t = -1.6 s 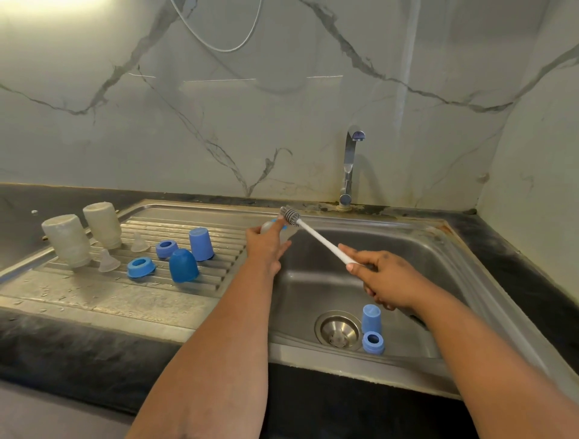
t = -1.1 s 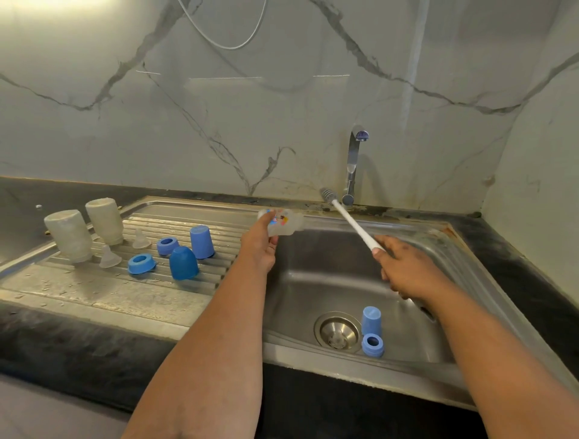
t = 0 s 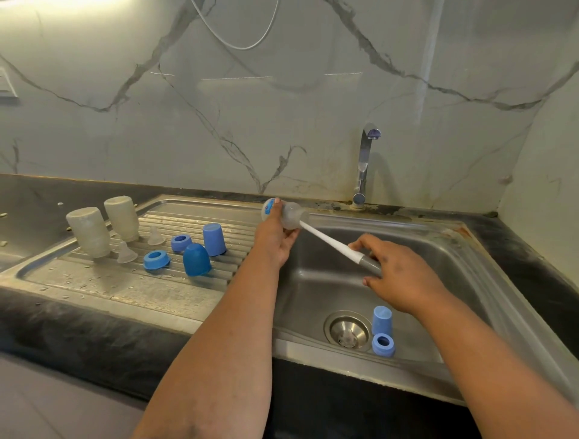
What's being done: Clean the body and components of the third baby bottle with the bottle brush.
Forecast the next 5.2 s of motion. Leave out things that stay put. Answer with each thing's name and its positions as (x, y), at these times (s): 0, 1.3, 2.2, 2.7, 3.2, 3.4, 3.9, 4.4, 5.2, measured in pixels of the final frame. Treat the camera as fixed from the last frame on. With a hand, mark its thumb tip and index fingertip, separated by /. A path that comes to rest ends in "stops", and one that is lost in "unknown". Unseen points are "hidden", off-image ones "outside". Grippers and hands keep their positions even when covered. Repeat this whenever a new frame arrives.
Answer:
white and grey bottle brush: (348, 252) (345, 263) (343, 257) (328, 250) (338, 256) (325, 263) (344, 261) (353, 265) (438, 281)
small clear printed baby bottle: (282, 213) (275, 216) (267, 208) (260, 195) (275, 209) (264, 212) (288, 233) (290, 219) (325, 261)
left hand: (283, 202)/(285, 212) (284, 206)/(288, 210) (280, 196)/(283, 204) (275, 188)/(268, 200) (291, 203)/(280, 218) (288, 206)/(273, 223) (293, 219)/(286, 232) (290, 209)/(287, 214) (322, 270)/(295, 259)
right hand: (362, 278)/(348, 246) (352, 263)/(335, 245) (351, 265)/(335, 245) (338, 249)/(325, 231) (349, 257)/(337, 239) (330, 266)/(317, 248) (352, 266)/(335, 248) (364, 265)/(347, 252) (440, 280)/(433, 275)

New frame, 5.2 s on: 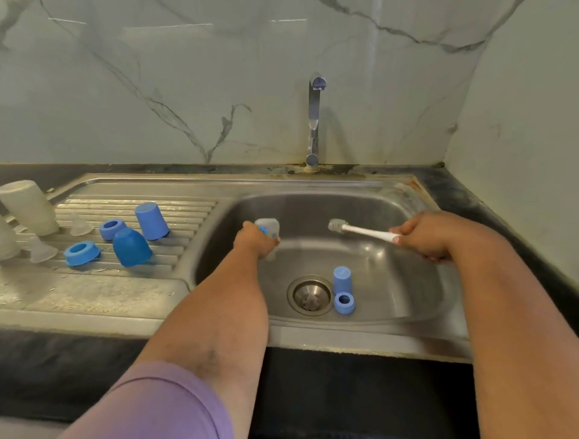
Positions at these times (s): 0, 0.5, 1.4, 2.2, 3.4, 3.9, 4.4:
white and grey bottle brush: (391, 237) (381, 238) (369, 218) (303, 234) (317, 219) (311, 229) (315, 221)
small clear printed baby bottle: (268, 234) (302, 299) stops
clear bottle nipple: hidden hidden (318, 229) (225, 188) (259, 188) (274, 201) (252, 187)
left hand: (279, 238)/(250, 230) (298, 261)/(292, 235) (314, 231)/(312, 225) (230, 191)/(237, 186) (265, 190)/(263, 187) (269, 195)/(281, 194) (258, 185)/(259, 186)
right hand: (392, 236)/(385, 231) (387, 239)/(383, 236) (367, 216)/(381, 231) (302, 236)/(285, 213) (310, 220)/(301, 196) (303, 230)/(292, 204) (315, 222)/(300, 200)

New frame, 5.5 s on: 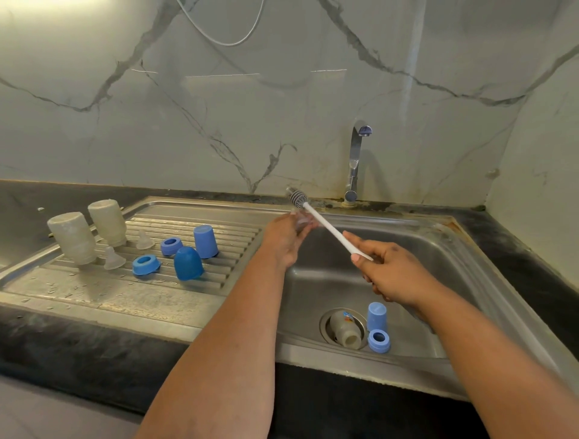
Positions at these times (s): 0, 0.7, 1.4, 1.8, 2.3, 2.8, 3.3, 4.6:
white and grey bottle brush: (355, 251) (355, 240) (340, 250) (352, 266) (412, 264) (426, 259) (430, 246) (359, 250)
clear bottle nipple: (305, 218) (266, 211) (259, 220) (271, 223) (302, 268) (329, 309) stops
light blue screw ring: (379, 341) (379, 341) (379, 341) (379, 341) (379, 341) (379, 341) (382, 338) (284, 212)
left hand: (300, 215)/(306, 214) (268, 201)/(278, 206) (260, 208)/(263, 220) (274, 216)/(275, 217) unknown
right hand: (353, 252)/(341, 229) (357, 246)/(330, 220) (344, 254)/(318, 228) (349, 265)/(333, 245) (407, 267)/(397, 252) (421, 260)/(413, 242) (434, 250)/(419, 235) (361, 251)/(347, 235)

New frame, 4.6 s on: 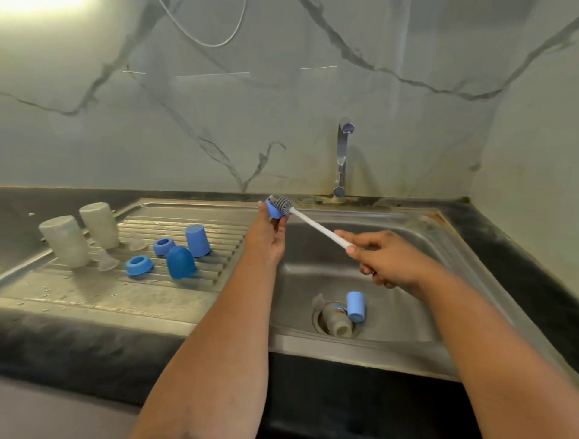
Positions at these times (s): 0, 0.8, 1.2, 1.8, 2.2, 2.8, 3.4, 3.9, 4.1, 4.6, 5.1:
white and grey bottle brush: (345, 243) (353, 243) (355, 244) (356, 243) (343, 246) (347, 249) (357, 241) (335, 254) (349, 242) stops
light blue screw ring: (273, 209) (298, 218) (295, 216) (303, 216) (273, 207) (284, 211) (302, 212) (262, 213) (292, 208) (281, 211) (291, 211)
left hand: (266, 202)/(279, 204) (306, 218)/(296, 210) (302, 215)/(291, 207) (301, 210)/(298, 210) (273, 203)/(272, 205) (289, 208)/(281, 210) (305, 207)/(308, 214) (263, 205)/(269, 211) (289, 200)/(295, 208) (274, 200)/(283, 208) (283, 200)/(290, 208)
right hand: (347, 245)/(334, 229) (351, 241)/(340, 225) (351, 242)/(341, 227) (352, 239)/(342, 224) (341, 244)/(331, 228) (345, 245)/(335, 230) (352, 237)/(345, 222) (333, 252)/(322, 237) (343, 239)/(336, 222) stops

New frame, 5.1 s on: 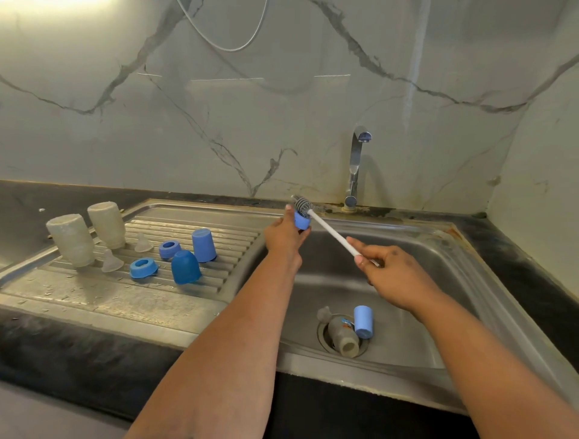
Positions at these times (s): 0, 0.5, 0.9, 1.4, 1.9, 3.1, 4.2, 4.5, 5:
white and grey bottle brush: (358, 256) (382, 248) (372, 251) (360, 268) (349, 265) (366, 267) (345, 276) (351, 266) (359, 276)
light blue screw ring: (301, 219) (305, 229) (285, 213) (285, 222) (274, 236) (296, 237) (281, 233) (277, 227) (300, 248)
left hand: (292, 207)/(300, 216) (315, 235)/(302, 226) (288, 211)/(287, 212) (282, 210)/(291, 221) (278, 224)/(287, 239) (286, 231)/(308, 239) (276, 220)/(286, 233) (271, 219)/(294, 226) (298, 226)/(299, 242)
right hand: (356, 253)/(344, 235) (378, 248)/(373, 226) (372, 251)/(373, 249) (358, 268)/(347, 262) (350, 267)/(341, 259) (364, 264)/(362, 265) (343, 274)/(339, 274) (350, 263)/(343, 263) (356, 273)/(353, 275)

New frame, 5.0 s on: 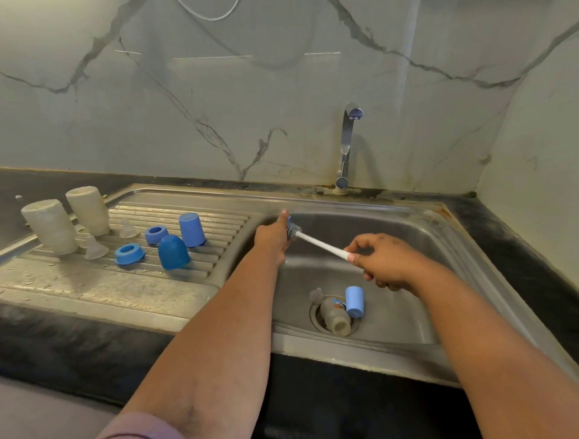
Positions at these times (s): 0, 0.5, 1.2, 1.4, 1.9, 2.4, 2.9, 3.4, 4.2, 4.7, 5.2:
white and grey bottle brush: (350, 257) (401, 256) (409, 245) (407, 239) (357, 231) (330, 250) (333, 248) (338, 243) (342, 244) (342, 238) (342, 238)
light blue screw ring: (290, 230) (295, 293) (294, 298) (294, 299) stops
light blue bottle cap: (355, 301) (355, 301) (365, 301) (381, 272) (289, 200) (271, 197) (276, 201) (278, 199) (288, 204) (280, 195) (269, 191)
left hand: (289, 208)/(290, 224) (299, 300)/(291, 293) (359, 317)/(364, 290) (377, 286)/(373, 266) (283, 195)/(287, 199) (267, 191)/(267, 187) (275, 196)/(269, 191) (277, 189)/(276, 195) (287, 193)/(288, 199) (281, 185)/(283, 194) (268, 186)/(275, 194)
right hand: (348, 254)/(344, 256) (400, 253)/(402, 258) (411, 246)/(410, 243) (410, 241)/(408, 236) (351, 231)/(348, 208) (325, 248)/(313, 216) (324, 246)/(313, 217) (334, 237)/(323, 214) (336, 239)/(326, 215) (339, 234)/(328, 210) (343, 236)/(329, 212)

